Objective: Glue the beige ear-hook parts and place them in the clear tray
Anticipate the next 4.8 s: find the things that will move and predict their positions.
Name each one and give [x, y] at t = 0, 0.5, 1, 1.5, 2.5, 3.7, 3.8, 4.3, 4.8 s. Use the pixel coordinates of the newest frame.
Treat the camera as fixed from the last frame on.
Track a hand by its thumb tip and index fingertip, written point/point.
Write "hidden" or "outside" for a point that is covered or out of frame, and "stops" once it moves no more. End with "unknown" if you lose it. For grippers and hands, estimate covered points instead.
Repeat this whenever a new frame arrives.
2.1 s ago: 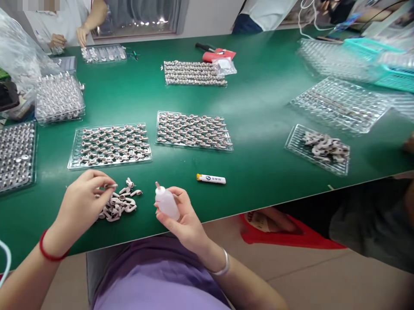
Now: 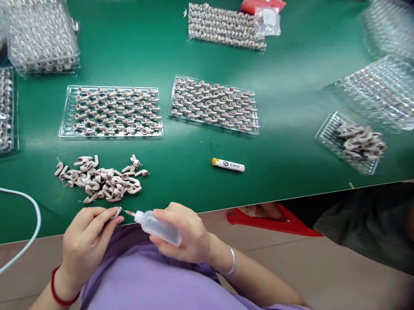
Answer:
translucent glue bottle: [159, 227] [169, 211] [152, 216] [154, 214] [153, 212] [183, 176] [184, 178] [187, 178] [187, 178]
beige ear-hook part: [116, 213] [122, 219] [144, 245] [144, 244] [141, 236] [130, 236] [131, 235] [135, 235] [135, 235]
left hand: [114, 217]/[119, 210] [119, 224]/[124, 217] [136, 246]/[148, 243] [137, 244]/[148, 240] [138, 240]/[145, 235] [134, 244]/[135, 239] [133, 245]/[134, 240] [137, 236]/[140, 229] [138, 234]/[138, 234]
right hand: [155, 236]/[152, 215] [155, 229]/[159, 199] [148, 245]/[144, 213] [149, 236]/[145, 212] [147, 227]/[147, 211] [170, 185]/[177, 170] [171, 186]/[182, 167] [138, 249]/[137, 237] [141, 231]/[139, 235]

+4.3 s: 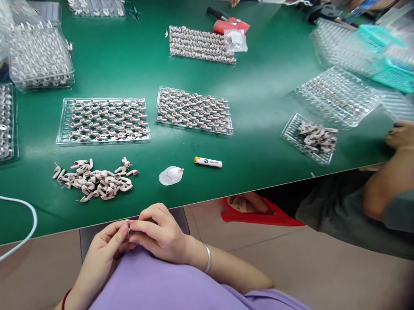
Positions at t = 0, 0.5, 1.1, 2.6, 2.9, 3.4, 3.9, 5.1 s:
beige ear-hook part: [129, 227] [129, 228] [135, 240] [137, 239] [137, 240] [138, 239] [137, 236] [139, 242]
left hand: [130, 227]/[133, 223] [131, 226]/[132, 228] [135, 234]/[138, 242] [137, 244]/[141, 251] [137, 245]/[142, 250] [136, 245]/[142, 246] [136, 244]/[139, 248] [140, 239]/[142, 247]
right hand: [131, 239]/[130, 228] [134, 224]/[133, 229] [139, 228]/[134, 228] [144, 243]/[143, 244] [143, 242]/[141, 244] [143, 242]/[143, 237] [144, 241]/[144, 226] [142, 229]/[143, 224]

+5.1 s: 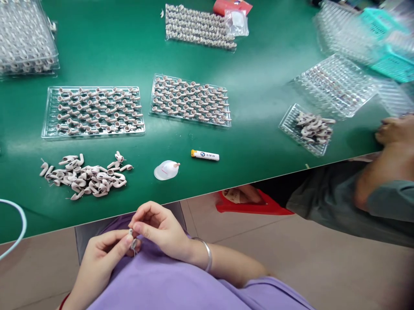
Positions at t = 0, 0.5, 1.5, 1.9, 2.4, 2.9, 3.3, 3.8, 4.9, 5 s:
beige ear-hook part: [133, 240] [125, 223] [123, 222] [123, 226] [124, 225] [121, 229] [124, 232] [59, 125] [42, 93] [42, 92]
left hand: [134, 238]/[136, 244] [126, 224]/[127, 222] [127, 221]/[128, 222] [125, 225]/[127, 225] [125, 222]/[126, 229] [125, 234]/[127, 231] [122, 238]/[126, 228] [64, 131]/[65, 126] [51, 98]/[47, 95] [51, 99]/[46, 93]
right hand: [135, 228]/[137, 222] [132, 224]/[129, 226] [130, 224]/[132, 229] [129, 227]/[127, 229] [127, 226]/[129, 231] [128, 236]/[126, 235] [130, 237]/[127, 236] [181, 191]/[181, 192] [182, 186]/[182, 166] [182, 185]/[182, 165]

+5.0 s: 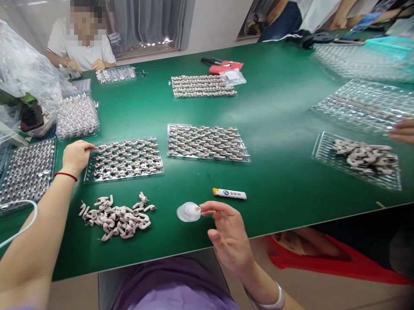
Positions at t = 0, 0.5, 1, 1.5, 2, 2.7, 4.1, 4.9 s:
translucent glue bottle: [189, 212] [189, 212] [189, 212] [189, 212] [189, 210] [193, 208] [182, 243] [179, 243]
beige ear-hook part: hidden hidden hidden hidden [143, 196] [145, 188] [160, 254] [157, 259]
left hand: [97, 149]/[93, 146] [92, 147]/[97, 148] [95, 144]/[99, 145] [102, 144]/[97, 141] [142, 187]/[136, 193] [149, 190]/[141, 193] [160, 257]/[163, 271] [158, 265]/[166, 270]
right hand: [212, 229]/[209, 207] [215, 225]/[212, 207] [217, 221]/[211, 205] [217, 220]/[211, 205] [182, 218]/[181, 202] [188, 219]/[185, 200] [164, 264]/[167, 238] [165, 269]/[166, 235]

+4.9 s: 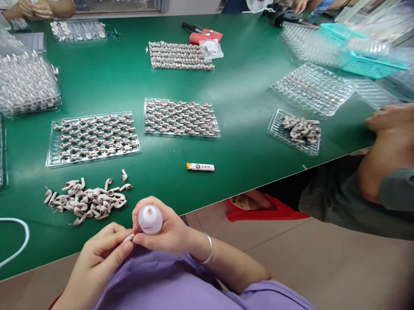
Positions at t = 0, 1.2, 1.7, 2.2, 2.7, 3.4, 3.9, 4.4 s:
translucent glue bottle: [150, 220] [145, 236] [146, 236] [146, 250] [136, 259] [134, 258] [162, 226] [164, 212]
beige ear-hook part: [129, 238] [109, 233] [109, 232] [117, 253] [124, 245] [124, 243] [119, 248] [81, 188]
left hand: [130, 243]/[138, 245] [108, 240]/[111, 230] [108, 240]/[112, 229] [117, 259]/[121, 250] [129, 247]/[132, 251] [130, 244]/[130, 249] [119, 255]/[120, 250] [81, 181]/[84, 179]
right hand: [136, 245]/[138, 214] [146, 250]/[139, 227] [145, 249]/[140, 228] [145, 252]/[137, 231] [141, 242]/[134, 244] [139, 241]/[134, 244] [145, 235]/[154, 224] [146, 226]/[156, 212]

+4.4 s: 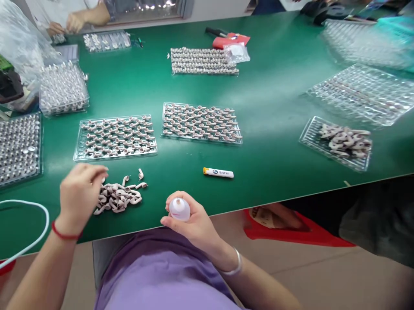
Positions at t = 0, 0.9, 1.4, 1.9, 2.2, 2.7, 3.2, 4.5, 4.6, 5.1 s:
translucent glue bottle: [179, 209] [181, 205] [179, 203] [161, 219] [160, 216] [152, 225] [152, 229] [161, 230] stops
beige ear-hook part: [103, 179] [91, 137] [89, 133] stops
beige ear-hook part: [125, 180] [125, 180] [130, 173] [144, 217] [132, 221] [137, 234] [138, 241] [125, 222] stops
left hand: [104, 173]/[106, 172] [99, 139]/[96, 140] [134, 176]/[130, 176] [143, 223]/[146, 217] [124, 229]/[132, 219] [130, 240]/[136, 235] [131, 247]/[140, 241] [123, 228]/[127, 220] stops
right hand: [161, 221]/[170, 209] [162, 215]/[171, 204] [159, 213]/[168, 203] [146, 227]/[151, 213] [151, 233]/[154, 208] [144, 244]/[143, 215] [144, 250]/[144, 222] [158, 241]/[153, 219] stops

